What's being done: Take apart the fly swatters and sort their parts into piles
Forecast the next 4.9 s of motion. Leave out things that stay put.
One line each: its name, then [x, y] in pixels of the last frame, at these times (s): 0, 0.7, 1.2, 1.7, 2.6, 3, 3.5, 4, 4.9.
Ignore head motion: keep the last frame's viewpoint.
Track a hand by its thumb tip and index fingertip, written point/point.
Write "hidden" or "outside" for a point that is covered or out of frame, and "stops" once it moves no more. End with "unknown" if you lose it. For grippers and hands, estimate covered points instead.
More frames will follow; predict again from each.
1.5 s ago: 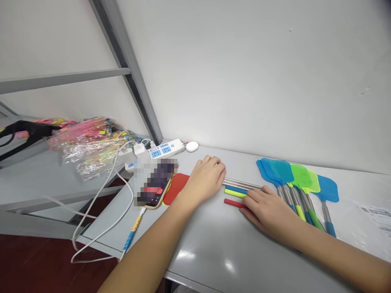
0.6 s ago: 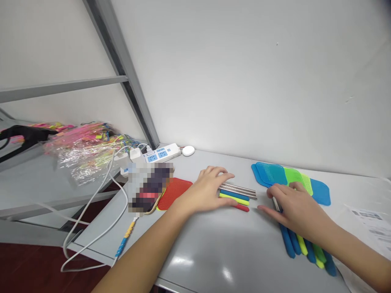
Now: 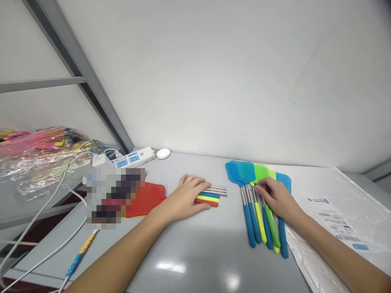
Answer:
green swatter head: [261, 172] [265, 174] [268, 172] [272, 160] [280, 149] [223, 182] [214, 189] [211, 198] [208, 186]
green handle grip: [272, 228] [270, 226] [275, 227] [280, 225] [275, 224] [276, 206] [277, 186] [276, 176] [277, 175]
metal swatter rod: [265, 201] [265, 202] [271, 199] [276, 195] [276, 193] hidden hidden hidden [236, 180]
red handle grip: [208, 203] [207, 207] [210, 217] [207, 204] [199, 207] [199, 207] hidden hidden hidden
left hand: [212, 206]/[215, 187] [209, 195]/[211, 182] [213, 225]/[216, 186] [213, 211]/[214, 187] [186, 156]/[190, 160] [183, 144]/[201, 153] [209, 211]/[212, 176] [206, 195]/[213, 189] [205, 175]/[211, 169]
right hand: [257, 186]/[259, 189] [260, 188]/[263, 193] [268, 190]/[267, 190] [275, 186]/[275, 185] [277, 180]/[272, 182] [243, 207]/[242, 217] [238, 189]/[236, 189] [247, 186]/[237, 188] [236, 185]/[235, 178]

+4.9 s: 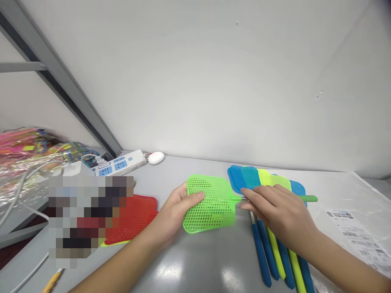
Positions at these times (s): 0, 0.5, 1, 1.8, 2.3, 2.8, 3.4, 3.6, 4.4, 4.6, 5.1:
green swatter head: [210, 203] [209, 204] [210, 204] [224, 215] [153, 243] [134, 224] [137, 221] [138, 219] [134, 218] stops
green handle grip: [307, 199] [312, 203] [308, 206] hidden hidden [187, 219] [201, 209] [202, 208] [250, 205] [230, 195] [227, 209]
metal swatter rod: [246, 198] [245, 201] [245, 203] hidden hidden hidden hidden hidden [307, 196] [269, 199] [251, 211]
left hand: [206, 193]/[213, 183] [205, 194]/[212, 186] [206, 194]/[212, 187] [212, 209]/[219, 200] [108, 240]/[120, 221] [124, 263]/[128, 250] [127, 258]/[137, 248] [128, 258]/[139, 248] [256, 215]/[240, 205] [230, 204]/[217, 199] [221, 213]/[218, 209]
right hand: [246, 205]/[243, 195] [256, 205]/[246, 202] [248, 208]/[245, 200] [256, 224]/[236, 210] unknown

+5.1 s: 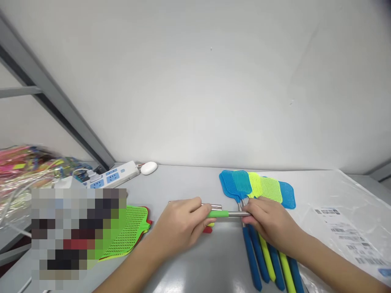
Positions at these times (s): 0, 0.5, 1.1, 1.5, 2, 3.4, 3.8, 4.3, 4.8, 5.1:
green handle grip: [216, 214] [226, 216] [228, 213] [229, 212] [230, 217] [240, 223] [258, 185] [237, 224] [219, 273] [219, 273]
left hand: [210, 218]/[208, 214] [219, 220]/[222, 209] [217, 217]/[217, 214] [219, 216]/[224, 216] [215, 219]/[220, 210] [236, 233]/[220, 228] [250, 184]/[239, 183] [234, 234]/[220, 256] [213, 265]/outside [211, 264]/outside
right hand: [244, 217]/[246, 217] [240, 216]/[235, 215] [244, 211]/[240, 213] [245, 211]/[242, 212] [243, 223]/[247, 232] [251, 220]/[254, 230] [253, 188]/[266, 201] [255, 207]/[252, 220] [235, 226]/[242, 234] [233, 224]/[240, 228]

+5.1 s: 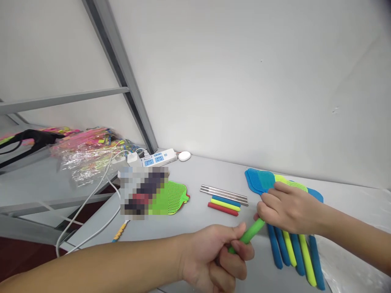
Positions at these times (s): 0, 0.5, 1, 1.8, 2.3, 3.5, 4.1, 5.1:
green handle grip: [249, 234] [246, 186] [240, 220] [234, 228] [231, 217] [228, 214] stops
metal swatter rod: hidden hidden hidden [273, 192] [291, 202] [291, 191] [291, 189] [246, 202]
left hand: [246, 224]/[231, 246] [238, 192]/[237, 180] [237, 214]/[233, 235] [232, 227]/[231, 228] [234, 222]/[238, 218] [227, 222]/[226, 205] [233, 221]/[234, 202] [218, 202]/[223, 206]
right hand: [261, 205]/[268, 209] [253, 194]/[267, 200] [256, 198]/[258, 205] [284, 181]/[288, 185] [283, 185]/[278, 181] [281, 182]/[276, 178] [277, 179]/[280, 189] [271, 189]/[272, 201]

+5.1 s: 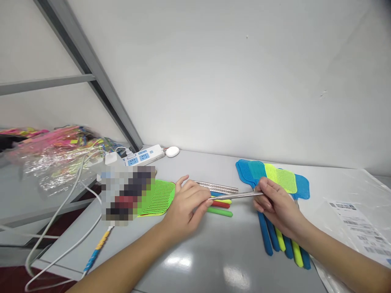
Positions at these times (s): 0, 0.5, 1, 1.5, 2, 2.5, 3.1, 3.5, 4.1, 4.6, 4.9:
metal swatter rod: [237, 195] [229, 190] [219, 176] [215, 183] [217, 181] [217, 181] [217, 181] [217, 181] hidden hidden hidden
blue swatter head: [257, 170] [257, 170] [257, 170] [257, 170] [257, 170] [257, 170] [258, 171] [322, 145] [222, 173] [234, 199] [239, 195]
metal rod with blue grip: [273, 235] [273, 235] [273, 235] [273, 235] [273, 235] [273, 235] [271, 227] [273, 224] [318, 218] [314, 200] [313, 198]
left hand: [208, 200]/[212, 203] [201, 188]/[204, 191] [226, 229]/[229, 212] [217, 215]/[225, 202] [217, 213]/[221, 196] [210, 204]/[217, 190] [211, 203]/[216, 188] [199, 184]/[203, 175] [213, 143]/[219, 154] [217, 174]/[223, 172] [221, 183]/[230, 176]
right hand: [261, 180]/[262, 193] [249, 198]/[245, 193] [229, 176]/[228, 179] [222, 182]/[219, 183] [255, 188]/[251, 186] [265, 190]/[259, 189] [259, 191]/[265, 196] [284, 184]/[279, 196] [253, 190]/[249, 194] [267, 203]/[254, 195] [265, 197]/[255, 188]

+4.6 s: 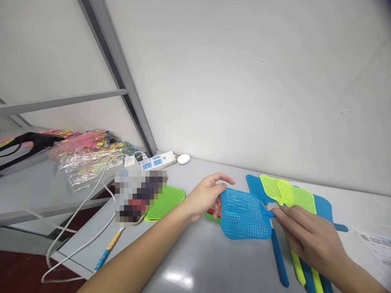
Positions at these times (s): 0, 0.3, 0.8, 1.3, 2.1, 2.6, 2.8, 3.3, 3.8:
blue swatter head: [244, 215] [250, 211] [250, 204] [245, 204] [242, 203] [240, 202] [240, 202] [238, 197] [246, 208]
metal rod with blue grip: [340, 228] [339, 225] [337, 221] [335, 218] [336, 222] [326, 224] [332, 233] [270, 203] hidden
left hand: [229, 186]/[235, 185] [234, 196]/[243, 190] [236, 205]/[243, 197] [236, 191]/[233, 179] [234, 190]/[236, 189] [235, 190]/[236, 190] [235, 191]/[236, 191] [229, 188]/[232, 190] [238, 195]/[242, 198]
right hand: [283, 225]/[268, 213] [280, 218]/[269, 205] [282, 217]/[271, 205] [280, 212]/[272, 200] [277, 210]/[275, 212] [273, 211]/[266, 204] [273, 213]/[272, 213] [274, 211]/[273, 206] [280, 222]/[266, 209]

